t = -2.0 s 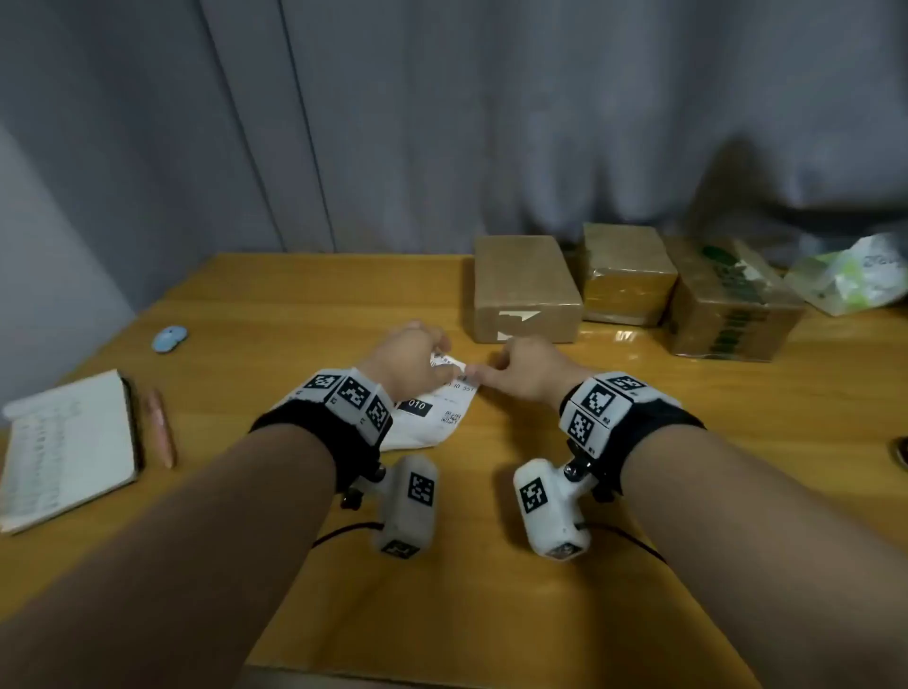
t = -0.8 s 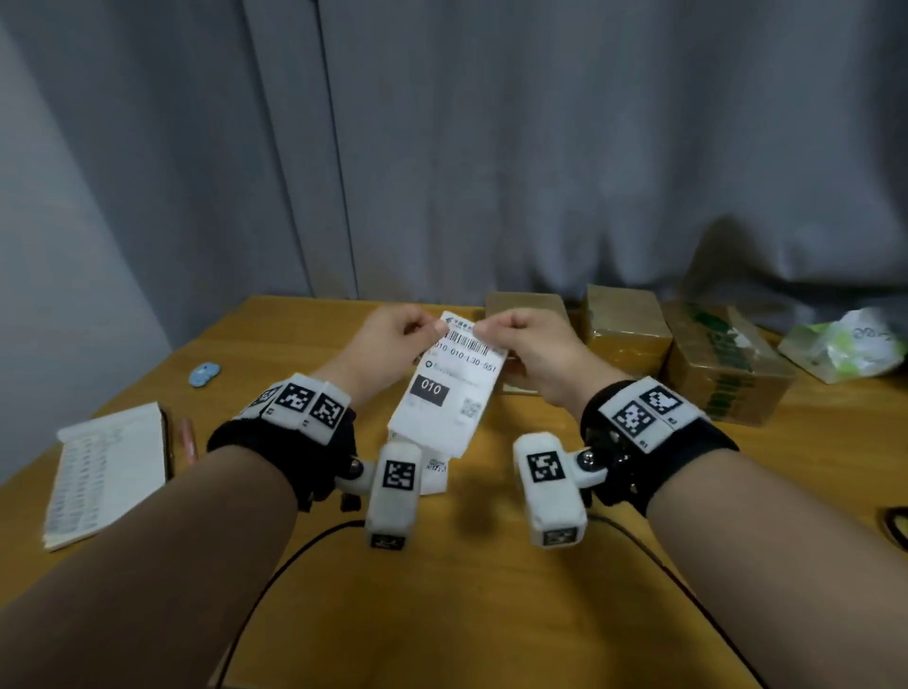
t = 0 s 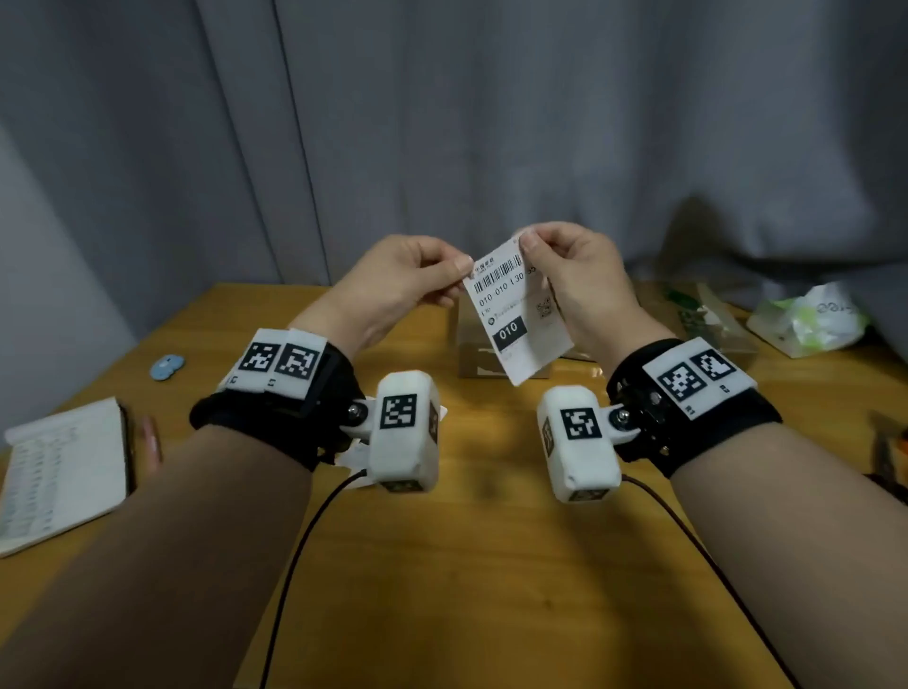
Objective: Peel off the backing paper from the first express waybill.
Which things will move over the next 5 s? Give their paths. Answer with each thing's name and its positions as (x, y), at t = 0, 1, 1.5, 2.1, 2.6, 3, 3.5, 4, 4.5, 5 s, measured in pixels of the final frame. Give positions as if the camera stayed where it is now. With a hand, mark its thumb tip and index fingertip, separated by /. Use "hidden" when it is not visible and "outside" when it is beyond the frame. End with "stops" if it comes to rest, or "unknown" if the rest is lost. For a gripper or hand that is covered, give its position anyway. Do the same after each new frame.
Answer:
white printed express waybill: (516, 310) (482, 293) (483, 295) (482, 294) (500, 293) (491, 293) (506, 279) (488, 279) (502, 285) (498, 308)
left hand: (468, 264)/(474, 271) (482, 256)/(497, 258) (487, 257)/(498, 260) (491, 257)/(494, 265) (478, 271)/(482, 275) (473, 276)/(483, 282) (492, 259)/(481, 263) (492, 251)/(482, 259) (482, 266)/(475, 265) (491, 271)/(492, 274)
right hand: (521, 235)/(513, 241) (499, 255)/(490, 243) (501, 252)/(491, 245) (493, 260)/(492, 262) (502, 270)/(499, 272) (502, 274)/(498, 275) (500, 261)/(490, 262) (500, 252)/(489, 257) (503, 261)/(492, 267) (488, 275)/(487, 272)

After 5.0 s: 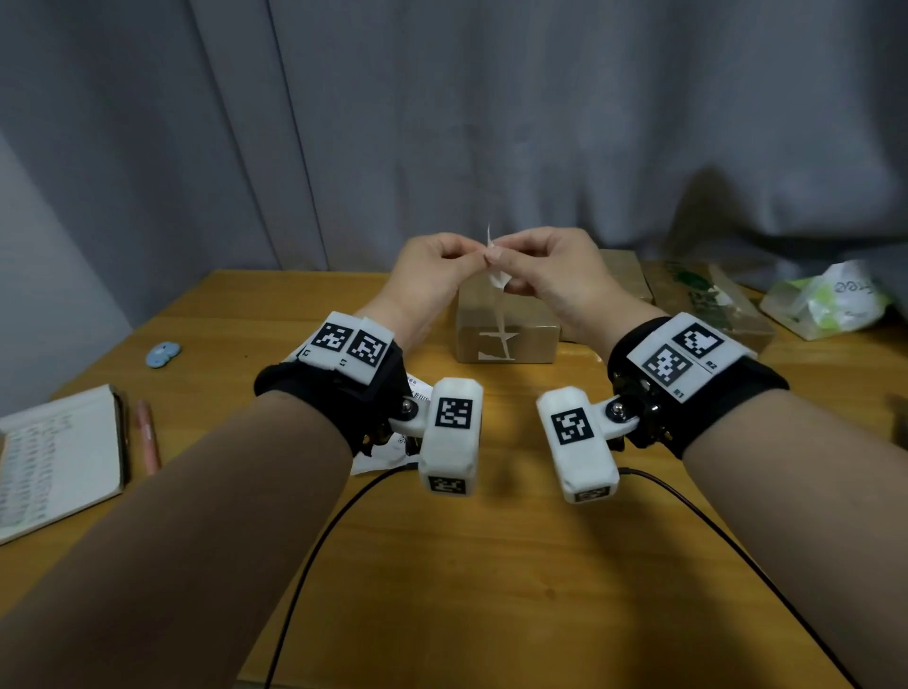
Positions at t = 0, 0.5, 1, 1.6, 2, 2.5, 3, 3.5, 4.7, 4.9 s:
white printed express waybill: (498, 288) (521, 296) (501, 292) (506, 305) (511, 270) (502, 266) (498, 271) (493, 289) (514, 259) (504, 262)
white backing paper: hidden hidden hidden hidden (477, 270) (465, 262) (451, 277) (439, 307) (418, 292) (408, 300)
left hand: (490, 249)/(491, 253) (486, 262)/(486, 267) (479, 251)/(481, 260) (490, 261)/(493, 269) (462, 271)/(473, 274) (475, 269)/(473, 282) (448, 273)/(443, 284) (427, 306)/(414, 319) (378, 304)/(372, 304) (367, 315)/(365, 312)
right hand: (487, 253)/(485, 250) (506, 259)/(511, 265) (501, 259)/(485, 246) (495, 248)/(492, 265) (527, 245)/(521, 256) (524, 235)/(511, 260) (526, 236)/(511, 263) (528, 246)/(518, 275) (569, 218)/(555, 241) (559, 220)/(540, 240)

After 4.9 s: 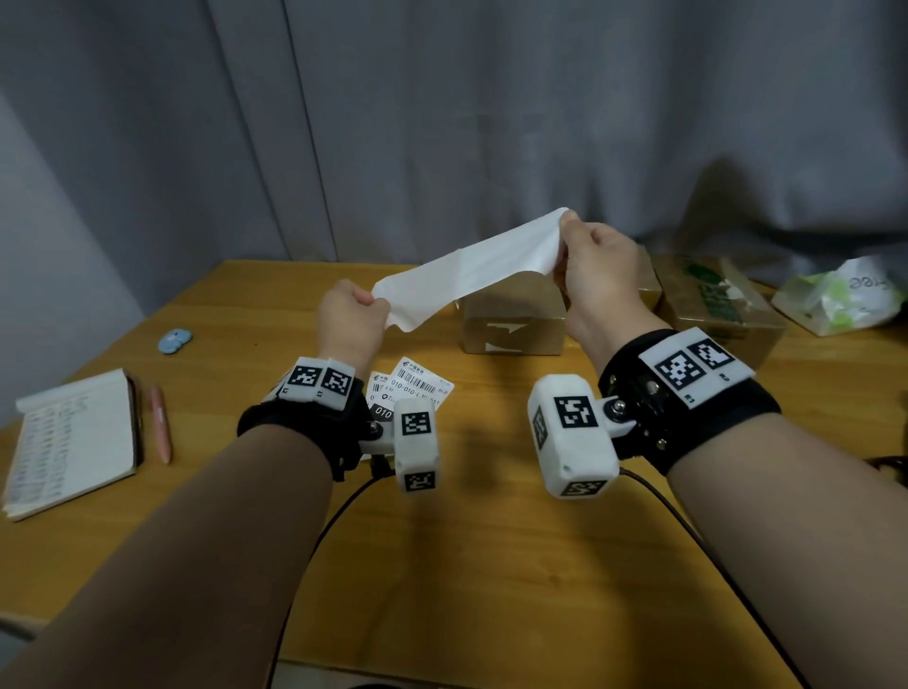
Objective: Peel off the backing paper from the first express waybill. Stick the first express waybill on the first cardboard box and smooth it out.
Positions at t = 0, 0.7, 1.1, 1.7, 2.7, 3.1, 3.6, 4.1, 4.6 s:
white printed express waybill: (514, 251) (614, 224) (531, 270) (505, 287) (508, 290) (538, 283) (565, 257) (560, 314) (577, 362)
white backing paper: (417, 290) (353, 307) (409, 305) (421, 341) hidden hidden hidden (418, 359) (418, 359)
flat brown cardboard box: (512, 308) (512, 308) (512, 308) (512, 308) (512, 308) (512, 308) (518, 296) (541, 373) (556, 416)
left hand: (376, 303)/(374, 300) (336, 304)/(330, 304) (396, 283)/(390, 294) (421, 336)/(408, 346) (471, 276)/(480, 287) (500, 267)/(501, 272) (518, 293)/(507, 272) (533, 357)/(529, 343) (521, 343)/(515, 352)
right hand: (569, 209)/(550, 230) (659, 190)/(638, 206) (569, 229)/(552, 250) (531, 247)/(514, 274) (538, 281)/(526, 281) (550, 295)/(541, 273) (571, 269)/(568, 250) (566, 324)/(562, 305) (584, 375)/(576, 334)

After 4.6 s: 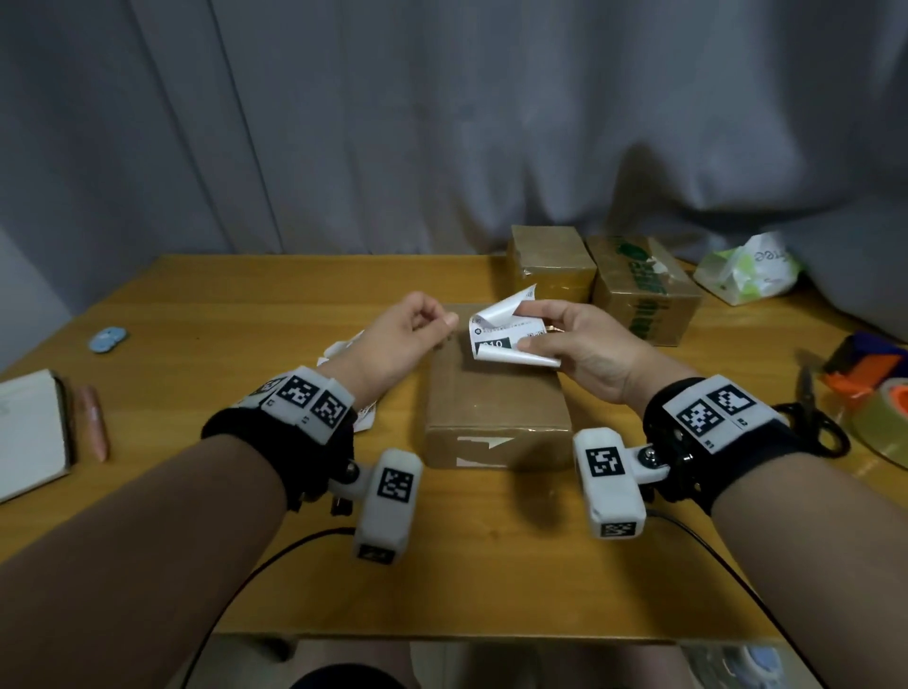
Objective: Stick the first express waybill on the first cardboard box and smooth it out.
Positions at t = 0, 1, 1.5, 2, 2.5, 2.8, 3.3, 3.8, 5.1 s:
white printed express waybill: (511, 334) (489, 340) (493, 344) (494, 345) (495, 352) (493, 352) (493, 350) (488, 357) (485, 365)
left hand: (456, 318)/(452, 327) (458, 350)/(469, 345) (463, 344)/(470, 340) (458, 335)/(463, 357) (441, 302)/(481, 344) (438, 314)/(472, 347) (447, 330)/(458, 342) (453, 350)/(453, 341) (474, 373)/(480, 362)
right hand: (516, 345)/(510, 308) (496, 335)/(506, 330) (502, 341)/(510, 338) (508, 319)/(504, 343) (532, 336)/(508, 359) (518, 347)/(494, 359) (506, 346)/(501, 356) (471, 367)/(485, 355) (468, 353)/(486, 371)

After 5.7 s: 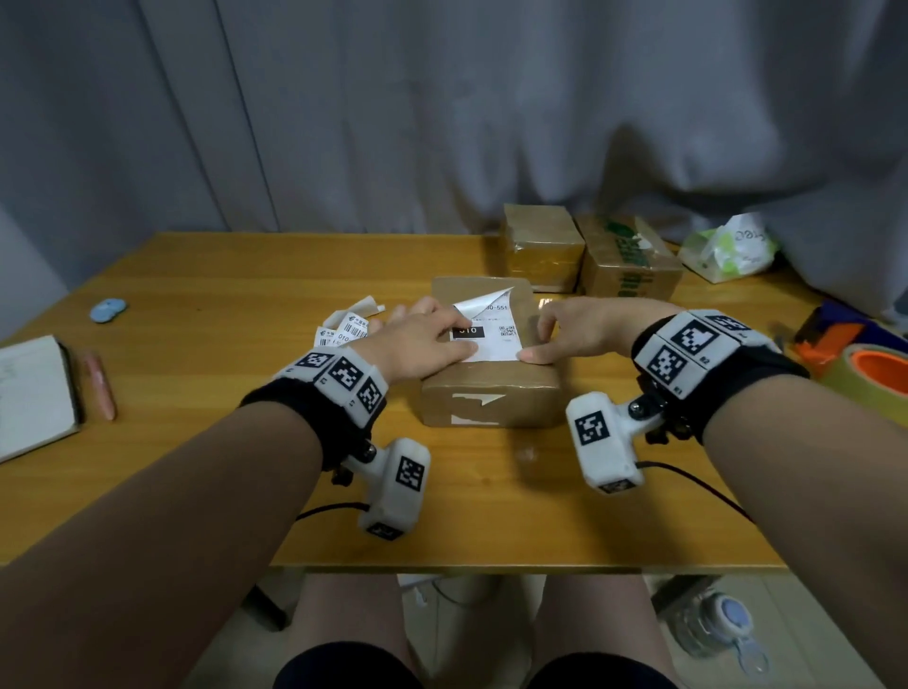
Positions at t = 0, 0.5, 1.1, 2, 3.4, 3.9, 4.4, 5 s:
white printed express waybill: (487, 328) (485, 327) (474, 324) (479, 329) (477, 325) (471, 324) (467, 324) (465, 318)
left hand: (479, 342)/(474, 322) (468, 340)/(456, 311) (441, 311)/(428, 292) (433, 308)/(429, 290) (454, 304)/(440, 278) (431, 304)/(433, 282) (421, 303)/(427, 286) (423, 302)/(425, 286)
right hand: (519, 355)/(537, 347) (506, 340)/(495, 321) (474, 334)/(456, 324) (444, 293)/(445, 268) (492, 297)/(499, 275) (470, 296)/(485, 273) (436, 308)/(435, 284) (450, 325)/(448, 297)

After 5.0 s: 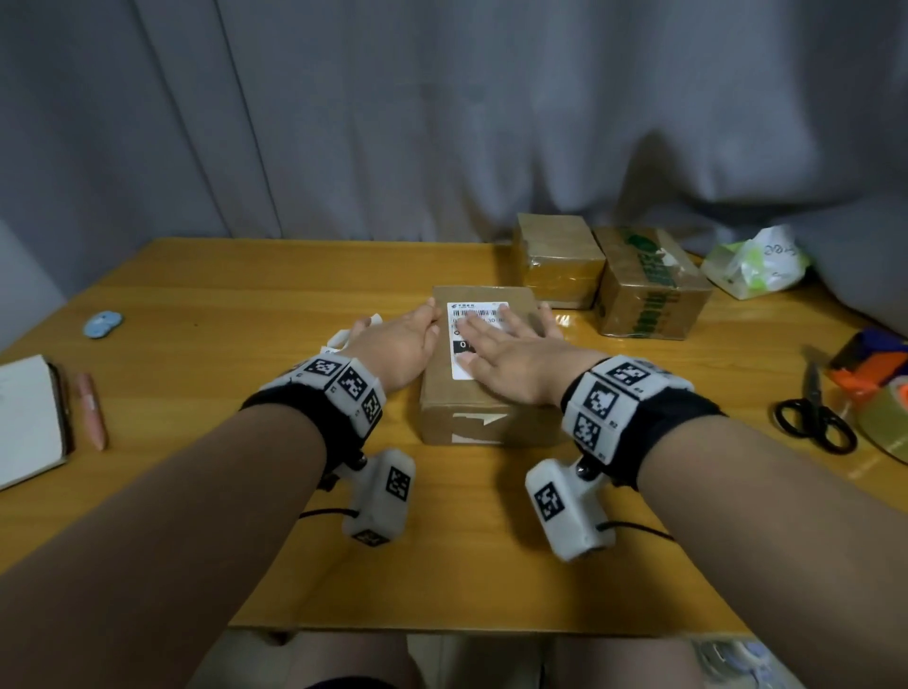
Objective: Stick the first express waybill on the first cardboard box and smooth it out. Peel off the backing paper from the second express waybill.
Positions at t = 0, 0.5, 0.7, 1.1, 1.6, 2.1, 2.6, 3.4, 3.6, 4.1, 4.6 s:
white printed express waybill: (478, 340) (478, 335) (480, 341) (480, 340) (484, 336) (453, 276) (445, 246) (445, 246) (445, 246) (445, 246) hidden
flat brown cardboard box: (488, 367) (488, 367) (488, 367) (488, 367) (491, 365) (456, 294) (450, 258) (445, 265) stops
white printed express waybill: (354, 350) (354, 350) (354, 350) (354, 350) (354, 350) (354, 350) (354, 350) (353, 375) (361, 376) (362, 387) (455, 282)
left hand: (434, 324)/(436, 305) (490, 346)/(493, 312) (496, 352)/(469, 307) (499, 357)/(449, 298) (508, 418)/(509, 345) (464, 327)/(477, 292) (438, 278)/(437, 271) (369, 353)/(349, 338) (357, 370)/(341, 355) (365, 375)/(349, 370) (428, 246)/(428, 246)
right hand: (463, 351)/(460, 319) (495, 331)/(488, 302) (499, 329)/(484, 310) (503, 330)/(499, 305) (515, 331)/(508, 317) (492, 314)/(491, 305) (488, 269)/(489, 277) (446, 325)/(444, 315) (445, 343)/(444, 336) (429, 351)/(429, 342) (455, 252)/(454, 238)

